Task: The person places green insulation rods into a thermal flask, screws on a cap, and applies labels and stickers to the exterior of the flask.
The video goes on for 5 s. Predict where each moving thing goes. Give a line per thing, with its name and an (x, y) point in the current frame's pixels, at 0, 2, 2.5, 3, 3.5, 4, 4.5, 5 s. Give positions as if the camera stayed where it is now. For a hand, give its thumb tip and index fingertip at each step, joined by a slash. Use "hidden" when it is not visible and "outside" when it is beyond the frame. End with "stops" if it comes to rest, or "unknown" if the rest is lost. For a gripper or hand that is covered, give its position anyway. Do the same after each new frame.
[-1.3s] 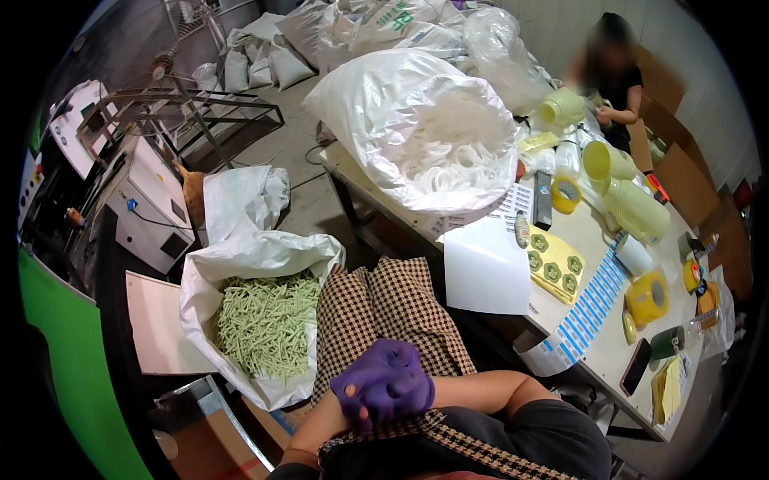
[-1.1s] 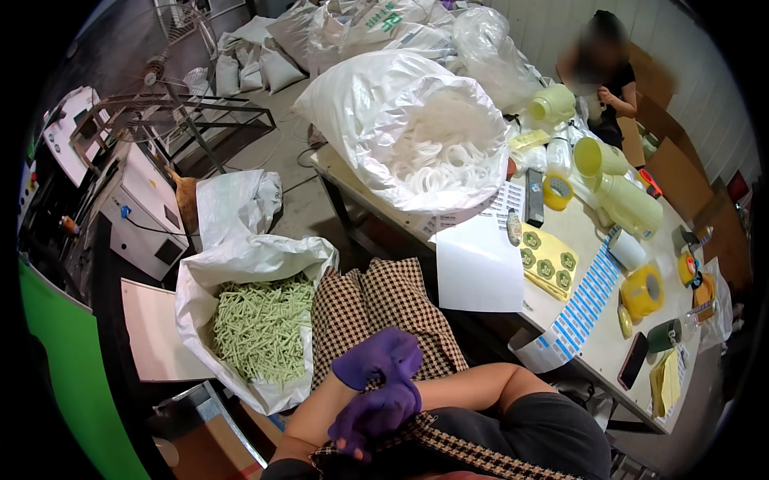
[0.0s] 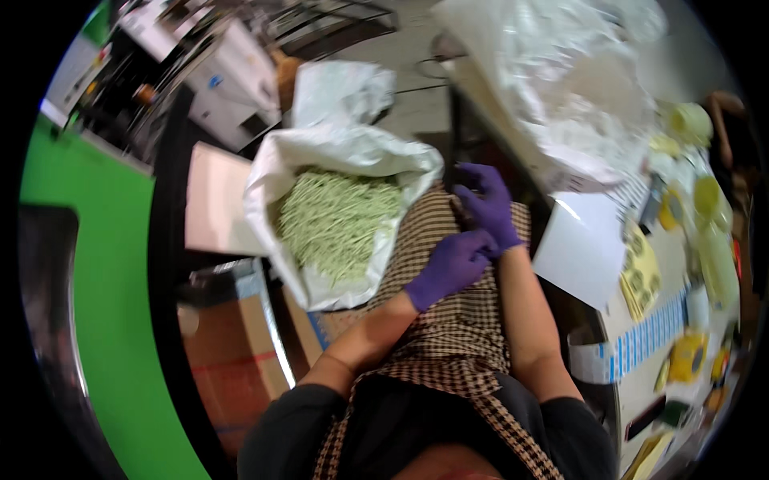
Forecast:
pale green flask shell with handle: (187, 319) (199, 352) (312, 268) (441, 227) (442, 196) (422, 206) (435, 207) (431, 205)
thin pale green plastic rod: hidden hidden (248, 329) (319, 216) (398, 68) (392, 90) (413, 89) (386, 79)
left hand: (487, 253)/(496, 244) (205, 348)/(203, 360) (283, 321)/(273, 308) (356, 285)/(342, 236) (411, 282)/(350, 211) (464, 297)/(399, 207) (444, 298)/(407, 211) (469, 304)/(438, 222)
right hand: (460, 188)/(465, 168) (498, 198)/(488, 187) (488, 207)/(481, 189) (502, 244)/(502, 208) (490, 250)/(476, 225) (492, 254)/(465, 235) (495, 257)/(472, 237) (498, 258)/(475, 235)

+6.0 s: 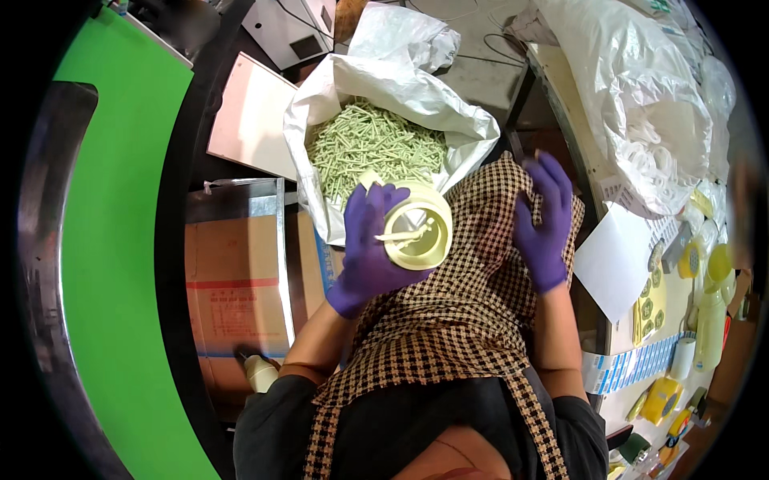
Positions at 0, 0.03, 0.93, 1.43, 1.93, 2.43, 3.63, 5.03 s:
pale green flask shell with handle: (415, 223) (418, 225) (442, 195) (352, 124) (360, 132) (447, 210) (496, 206) (503, 242)
thin pale green plastic rod: (400, 236) (405, 235) (450, 205) hidden hidden hidden hidden hidden
white plastic ring: hidden hidden hidden hidden (651, 158) (466, 225) hidden hidden
left hand: (437, 262)/(381, 179) (439, 259)/(387, 181) (454, 217)/(437, 164) (357, 151)/(259, 103) (381, 168)/(310, 108) (457, 253)/(452, 174) (471, 294)/(486, 292) (475, 292)/(500, 301)
right hand: (511, 198)/(518, 167) (514, 211)/(518, 182) (463, 265)/(454, 220) (638, 158)/(642, 148) (642, 160)/(648, 164) (478, 243)/(465, 231) (582, 341)/(596, 329) (575, 216)/(571, 212)

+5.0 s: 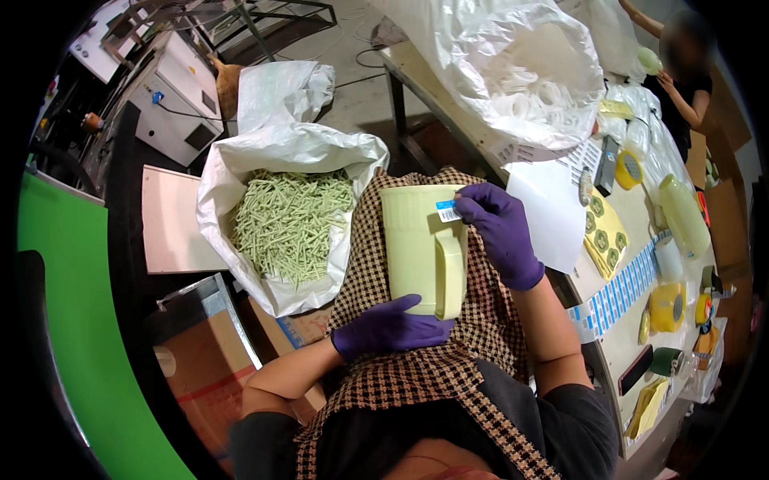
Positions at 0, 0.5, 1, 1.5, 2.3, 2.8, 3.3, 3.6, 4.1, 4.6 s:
pale green flask shell with handle: (425, 252) (425, 251) (413, 242) (421, 272) (427, 276) (427, 276) (427, 276) (427, 269) (418, 265) (413, 272)
blue and white barcode label: (448, 211) (438, 204) (430, 181) hidden hidden hidden hidden hidden hidden hidden
small printed logo label: hidden hidden hidden hidden hidden hidden (510, 233) (428, 257) (447, 251) (399, 245)
left hand: (416, 310)/(443, 308) (407, 296)/(440, 314) (409, 328)/(434, 329) (388, 192)/(409, 185) (541, 217)/(548, 187) (533, 202)/(534, 193) (477, 154)/(485, 136) (404, 211)/(405, 179) (414, 241)/(401, 194) (422, 183)/(404, 183)
right hand: (465, 203)/(461, 201) (448, 201)/(450, 195) (431, 173)/(432, 169) (594, 195)/(603, 185) (570, 183)/(573, 172) (562, 175)/(561, 165) (513, 253)/(515, 226) (447, 280)/(440, 253) (453, 279)/(438, 246) (523, 301)/(537, 279)

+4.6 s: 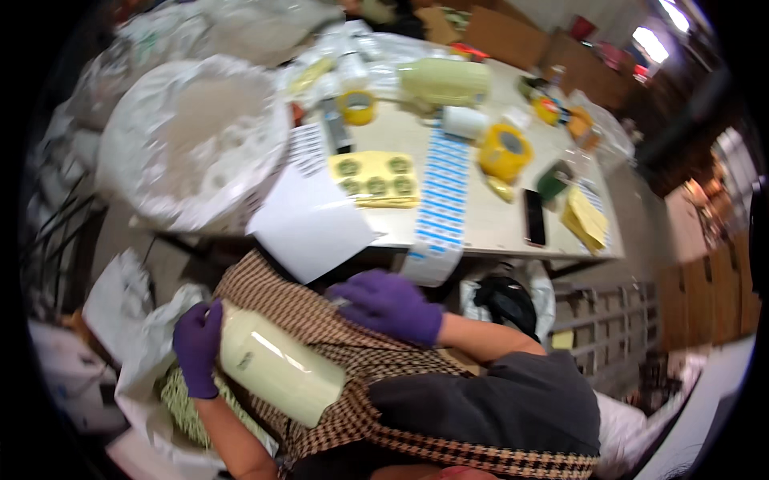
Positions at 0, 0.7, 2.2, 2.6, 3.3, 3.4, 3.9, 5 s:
pale green flask shell with handle: (276, 365) (265, 354) (265, 354) (265, 354) (264, 352) (269, 346) (274, 342) hidden
green flower sticker: hidden hidden (399, 102) (300, 302) (274, 346) (270, 353) (269, 352) hidden
left hand: (210, 309)/(205, 320) (176, 323)/(166, 286) (355, 209)/(351, 193) (187, 299)/(181, 276) (225, 381)/(203, 362) (269, 373)/(249, 349) (295, 373)/(276, 347) outside
right hand: (346, 312)/(334, 289) (373, 178)/(372, 172) (396, 110)/(389, 100) (336, 309)/(308, 301) (309, 347)/(281, 344) (311, 349)/(281, 344) (376, 194)/(369, 158) (290, 178)/(273, 171)

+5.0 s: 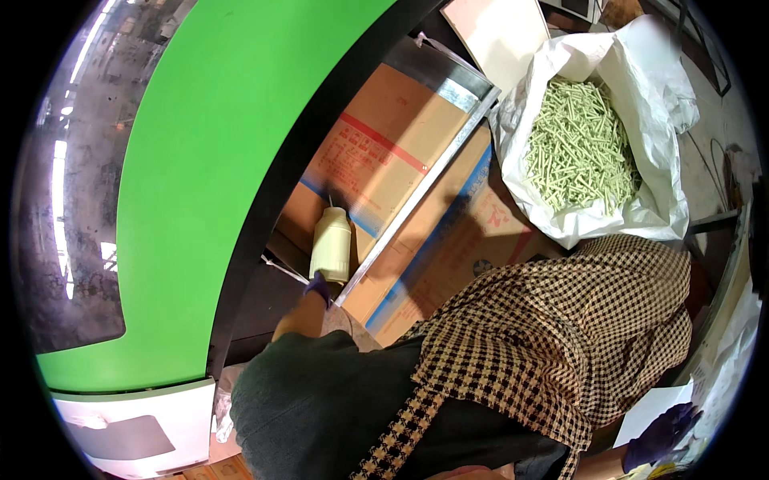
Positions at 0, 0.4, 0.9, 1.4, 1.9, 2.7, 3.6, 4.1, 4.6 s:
pale green flask shell with handle: (330, 246) (334, 213) (388, 186) (467, 150) (647, 292) (647, 323) (629, 271) (639, 250) (641, 120)
thin pale green plastic rod: (330, 200) hidden hidden hidden hidden (616, 444) (625, 287) (642, 270) hidden
left hand: (323, 262)/(329, 272) (334, 220)/(335, 218) (336, 90)/(340, 90) (436, 178)/(438, 162) (581, 324)/(608, 303) (628, 236)/(634, 228) (612, 302)/(646, 256) (618, 281)/(661, 229) (623, 150)/(574, 16)
right hand: (685, 421)/(698, 406) (690, 392)/(702, 379) (675, 377)/(679, 361) (653, 339)/(662, 322) (673, 354)/(699, 337) (606, 402)/(652, 406) (587, 311)/(624, 284) (595, 303)/(632, 257) unknown

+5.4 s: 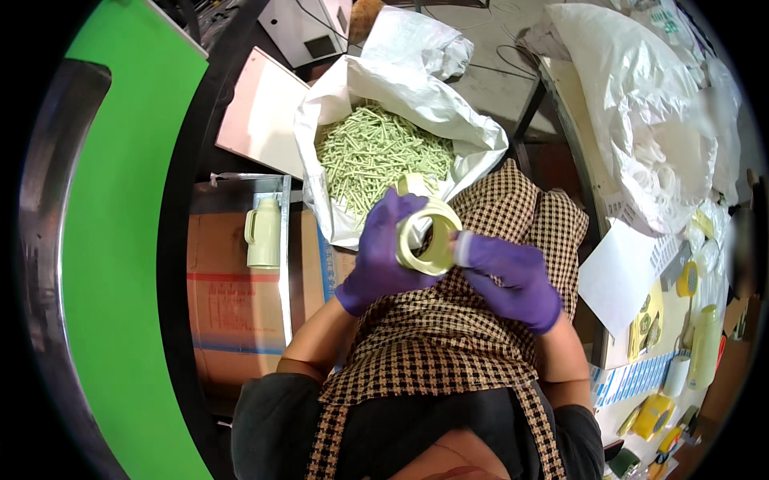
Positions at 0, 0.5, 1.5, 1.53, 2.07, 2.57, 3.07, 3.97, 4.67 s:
pale green flask shell with handle: (427, 233) (433, 231) (468, 207) (466, 204) (483, 202) (504, 220) (509, 248) (505, 249) (522, 264)
blue and white barcode label: hidden hidden hidden hidden hidden hidden (591, 384) (590, 377) (559, 232)
left hand: (442, 263)/(401, 190) (461, 274)/(455, 198) (391, 213)/(400, 208) (392, 209)/(399, 208) (405, 220)/(413, 205) (488, 153)/(497, 148) (514, 167)/(517, 173) (506, 177)/(512, 175) (527, 202)/(536, 188)
right hand: (476, 268)/(469, 247) (466, 258)/(456, 249) (542, 261)/(533, 237) (540, 263)/(532, 239) (557, 250)/(546, 229) (533, 361)/(540, 352) (585, 386)/(595, 387) (586, 385)/(592, 387) (573, 229)/(592, 182)

